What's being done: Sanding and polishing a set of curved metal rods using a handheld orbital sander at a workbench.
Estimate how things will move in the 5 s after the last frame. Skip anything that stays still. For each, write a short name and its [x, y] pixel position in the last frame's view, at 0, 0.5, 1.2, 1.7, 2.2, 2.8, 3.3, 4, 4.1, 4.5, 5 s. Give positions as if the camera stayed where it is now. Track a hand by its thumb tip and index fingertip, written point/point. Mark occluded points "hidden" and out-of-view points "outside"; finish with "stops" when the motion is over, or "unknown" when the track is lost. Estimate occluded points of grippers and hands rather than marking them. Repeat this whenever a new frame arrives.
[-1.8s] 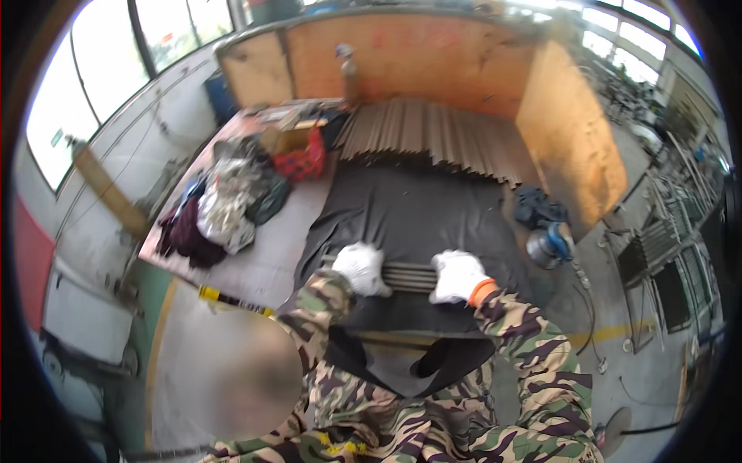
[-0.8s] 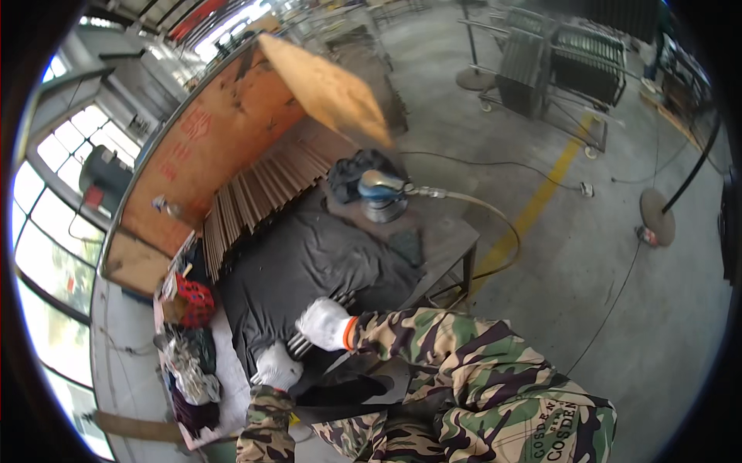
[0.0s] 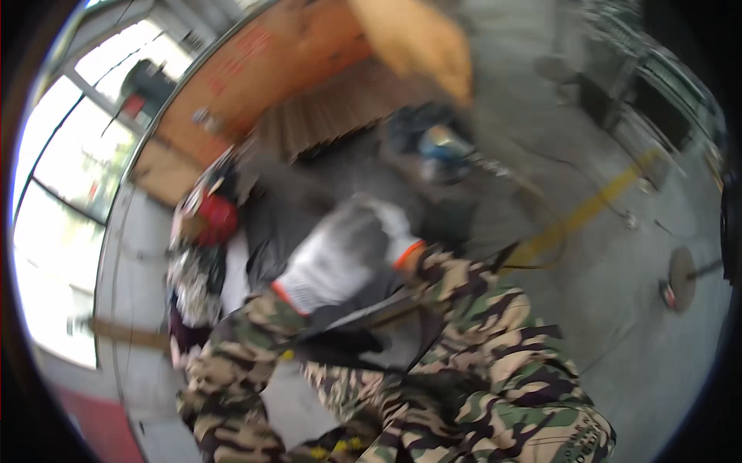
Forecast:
bundle of metal rods: [319, 208] [391, 143] [316, 212] [314, 247] [311, 252] [314, 251] [322, 246] [318, 245] [320, 242] [311, 243] [314, 240]
blue orbital sander: [444, 154] [444, 154] [444, 154] [444, 154] [444, 154] [444, 154] [433, 154] [416, 155] [379, 178] [350, 212] [352, 206]
left hand: [372, 267]/[373, 248] [289, 322]/[263, 296] [311, 284]/[287, 256] [271, 279]/[270, 269] [290, 286]/[267, 253] [299, 285]/[267, 251] [296, 286]/[266, 254] [297, 263]/[270, 246] [298, 259]/[272, 244] [295, 248]/[270, 237] [296, 245]/[270, 235]
right hand: [343, 235]/[347, 221] [377, 213]/[378, 197] [293, 250]/[291, 236] [289, 266]/[287, 270] [352, 226]/[344, 199] [359, 231]/[346, 193] [367, 171]/[359, 145] [409, 148]/[406, 127] [377, 173]/[369, 150] [346, 207]/[340, 189] [345, 201]/[340, 181]

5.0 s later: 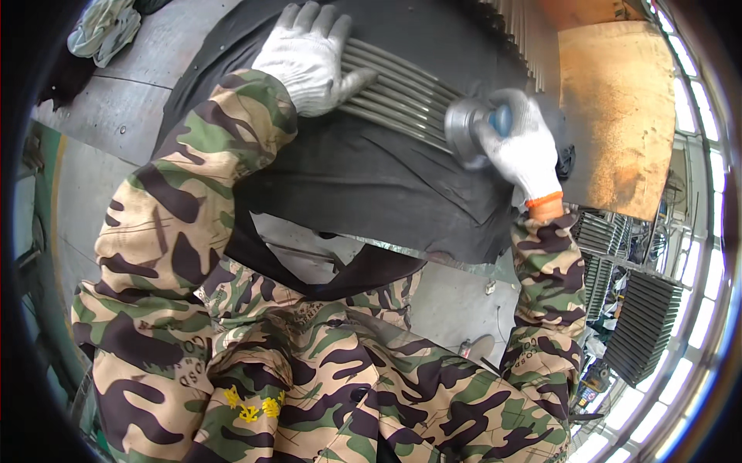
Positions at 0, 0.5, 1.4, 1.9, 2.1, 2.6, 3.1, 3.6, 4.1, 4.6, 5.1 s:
bundle of metal rods: [392, 93] [386, 90] [402, 99] [400, 103] [399, 107] [400, 107] [396, 100] [389, 98] [387, 100] [392, 93] [403, 98]
blue orbital sander: [478, 127] [471, 127] [476, 115] [472, 116] [468, 117] [461, 126] [445, 122] [438, 104] [428, 103] [428, 115] [445, 107]
left hand: [362, 69]/[340, 17] [357, 67]/[342, 14] [358, 52]/[350, 12] [358, 62]/[345, 26] [354, 72]/[342, 35] [356, 67]/[345, 31] [367, 65]/[365, 27] [370, 64]/[363, 25] [375, 66]/[367, 28] [375, 57]/[359, 16] [371, 56]/[364, 27]
right hand: [480, 117]/[495, 96] [474, 115]/[487, 97] [482, 109]/[492, 89] [482, 110]/[492, 100] [482, 110]/[489, 97] [474, 114]/[485, 98] [449, 112]/[459, 92] [438, 97]/[451, 77] [431, 94]/[445, 69] [433, 97]/[444, 74] [448, 96]/[462, 76]

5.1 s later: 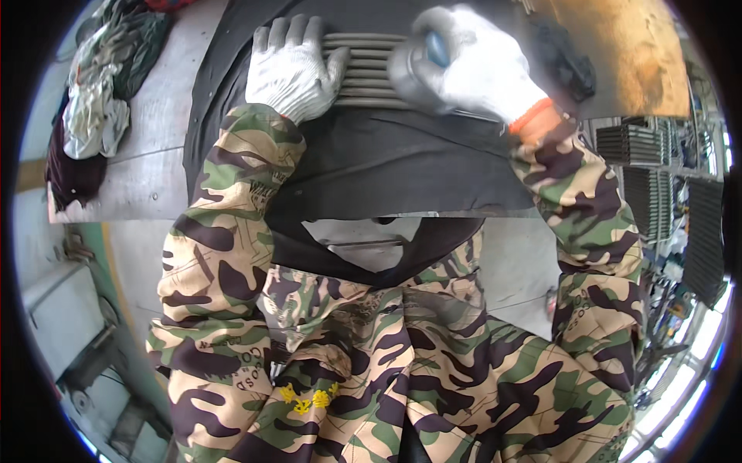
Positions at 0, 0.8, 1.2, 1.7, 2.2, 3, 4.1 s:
blue orbital sander: [424, 65] [430, 62] [441, 67] [469, 78] [447, 69] [427, 61] [427, 56]
left hand: [338, 49]/[318, 27] [330, 41]/[308, 22] [328, 52]/[311, 26] [324, 48]/[306, 19] [320, 43]/[302, 15] [342, 37]/[317, 13] [341, 51]/[312, 20]
right hand: [419, 54]/[422, 28] [431, 52]/[445, 40] [441, 56]/[449, 39] [473, 69]/[480, 48] [449, 58]/[453, 37] [420, 51]/[425, 25] [420, 41]/[422, 16]

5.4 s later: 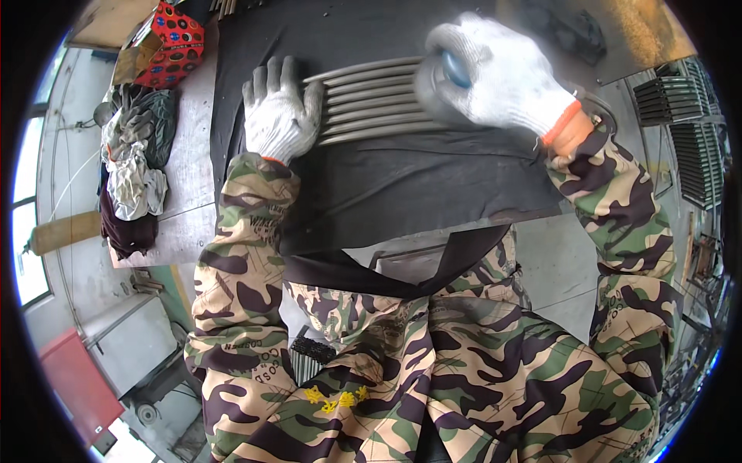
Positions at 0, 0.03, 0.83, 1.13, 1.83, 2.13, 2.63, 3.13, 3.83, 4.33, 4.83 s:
bundle of metal rods: [397, 98] [396, 98] [394, 102] [385, 101] [377, 99] [379, 105] [377, 114] [385, 107] [385, 108] [391, 105] [386, 110]
blue orbital sander: [448, 81] [447, 77] [434, 87] [415, 80] [404, 95] [399, 81] [403, 73] [396, 75] [380, 73] [440, 84] [448, 87]
left hand: [315, 86]/[290, 60] [314, 84]/[289, 58] [328, 89]/[302, 71] [322, 94]/[298, 73] [324, 75]/[291, 61] [327, 89]/[294, 69] [327, 99]/[291, 75] [319, 94]/[294, 77] [319, 92]/[294, 73] [312, 99]/[295, 75] [302, 103]/[284, 82]
right hand: [445, 67]/[440, 39] [446, 68]/[440, 41] [428, 77]/[424, 51] [408, 74]/[404, 50] [395, 81]/[385, 53] [392, 69]/[385, 44] [397, 63]/[386, 35] [388, 69]/[386, 41] [374, 56]/[377, 40] [435, 74]/[430, 52] [447, 81]/[443, 56]

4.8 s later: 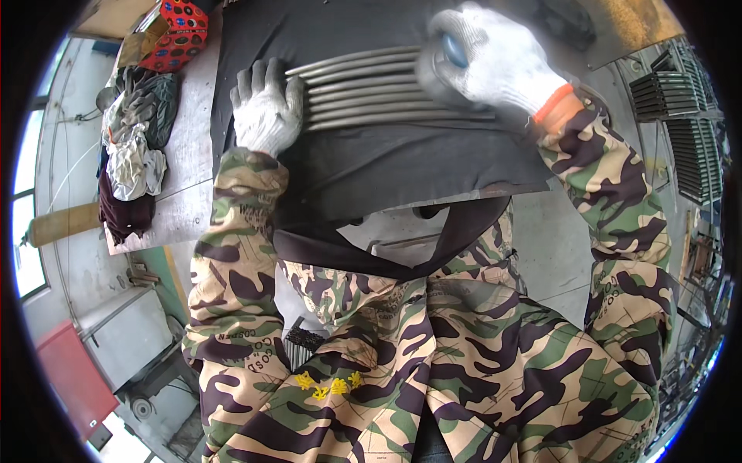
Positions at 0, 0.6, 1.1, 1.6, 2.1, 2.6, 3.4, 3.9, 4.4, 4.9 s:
bundle of metal rods: [383, 88] [387, 96] [393, 100] [397, 94] [400, 95] [398, 96] [399, 92] [397, 95] [395, 102] [397, 112]
blue orbital sander: [448, 65] [438, 58] [437, 68] [426, 69] [405, 66] [378, 67] [416, 63] [448, 73] stops
left hand: [296, 81]/[278, 60] [300, 90]/[286, 65] [309, 98]/[288, 69] [316, 87]/[297, 62] [321, 86]/[301, 59] [316, 84]/[297, 60] [313, 78]/[292, 55] [307, 85]/[289, 63] [306, 84]/[280, 65] [314, 98]/[293, 70]
right hand: [447, 58]/[443, 33] [439, 51]/[449, 42] [436, 57]/[431, 31] [425, 60]/[420, 37] [399, 56]/[389, 31] [381, 57]/[375, 41] [417, 47]/[419, 29] [451, 61]/[451, 44] stops

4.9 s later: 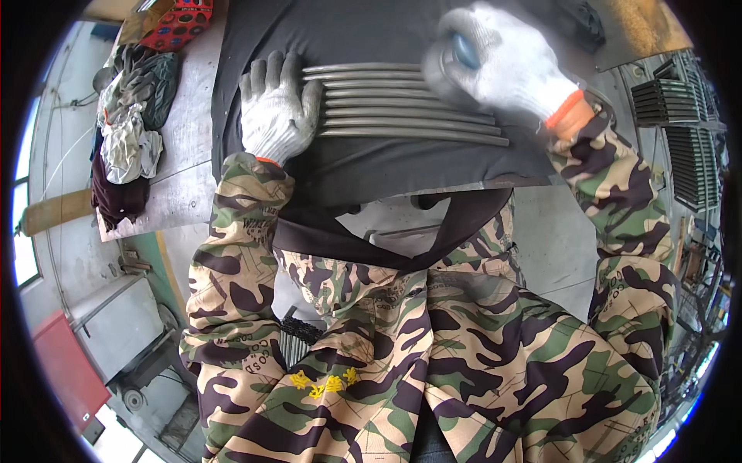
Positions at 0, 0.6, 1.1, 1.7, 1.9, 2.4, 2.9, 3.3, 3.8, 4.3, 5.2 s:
bundle of metal rods: [397, 102] [398, 107] [390, 98] [394, 90] [395, 99] [391, 98] [397, 103] [394, 112] [351, 110] [340, 96] [334, 91]
blue orbital sander: [456, 65] [407, 70] [373, 66] [438, 90] [452, 77] [458, 100] [425, 91] [458, 45] [562, 88] [558, 97] [570, 101]
left hand: [314, 84]/[293, 55] [318, 89]/[303, 60] [321, 76]/[305, 51] [320, 58]/[306, 44] [314, 72]/[299, 51] [306, 70]/[292, 50] [309, 71]/[291, 53] [344, 111]/[300, 58] [414, 147]/[419, 70] [414, 124]/[408, 52] [443, 100]/[415, 45]
right hand: [453, 57]/[453, 35] [408, 54]/[398, 34] [369, 62]/[365, 38] [434, 80]/[428, 53] [451, 69]/[445, 44] [457, 91]/[450, 65] [430, 79]/[418, 58] [462, 42]/[455, 16] [568, 77]/[578, 58] [567, 95]/[575, 70] [576, 102]/[583, 72]

